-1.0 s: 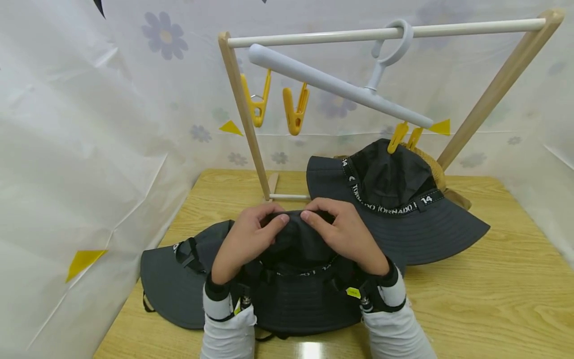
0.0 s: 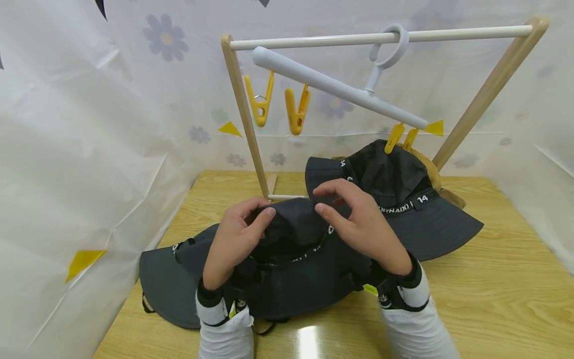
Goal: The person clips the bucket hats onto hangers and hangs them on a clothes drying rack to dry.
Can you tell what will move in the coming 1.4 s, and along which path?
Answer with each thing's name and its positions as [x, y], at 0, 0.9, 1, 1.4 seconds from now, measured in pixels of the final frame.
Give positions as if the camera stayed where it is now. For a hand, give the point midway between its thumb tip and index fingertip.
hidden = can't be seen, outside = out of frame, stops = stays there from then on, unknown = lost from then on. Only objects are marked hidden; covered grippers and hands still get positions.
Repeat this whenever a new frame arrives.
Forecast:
right hand: [320, 202] [331, 163] [331, 161] [322, 143]

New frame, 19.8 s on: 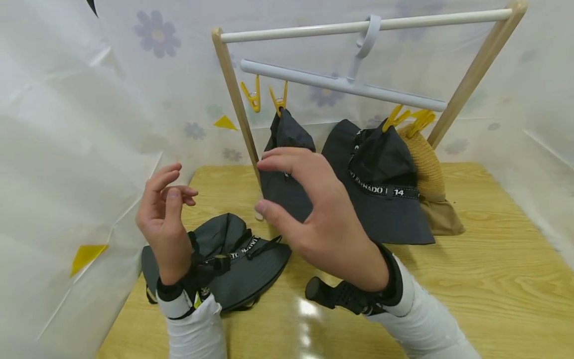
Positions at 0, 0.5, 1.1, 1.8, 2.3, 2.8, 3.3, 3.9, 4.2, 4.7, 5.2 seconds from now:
dark grey-green bucket hat: [218, 262] [218, 262] [218, 262] [218, 262] [218, 262] [218, 262] [218, 262] [218, 262] [218, 262] [205, 232] [208, 231]
left hand: [180, 180] [159, 167] [157, 164] [174, 166] [184, 168] [192, 169] [201, 174] [210, 181] [216, 190] [223, 201] [226, 204]
right hand: [262, 186] [216, 196] [203, 197] [211, 194] [222, 196] [233, 198] [235, 200] [237, 202] stops

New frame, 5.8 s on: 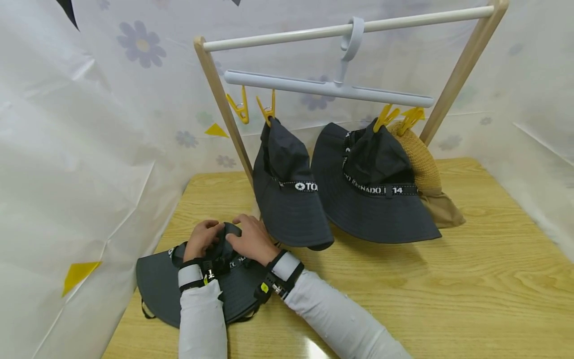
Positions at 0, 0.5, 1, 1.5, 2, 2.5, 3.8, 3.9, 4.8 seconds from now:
dark grey-green bucket hat: [211, 272] [211, 272] [211, 272] [211, 272] [211, 272] [214, 272] [227, 272] [227, 271] [265, 269]
left hand: [222, 224] [223, 224] [225, 224] [225, 225] [220, 224] [217, 220] [224, 218] [227, 218] [248, 213]
right hand: [233, 227] [233, 227] [233, 228] [234, 230] [237, 228] [239, 224] [234, 226] [235, 227] [261, 222]

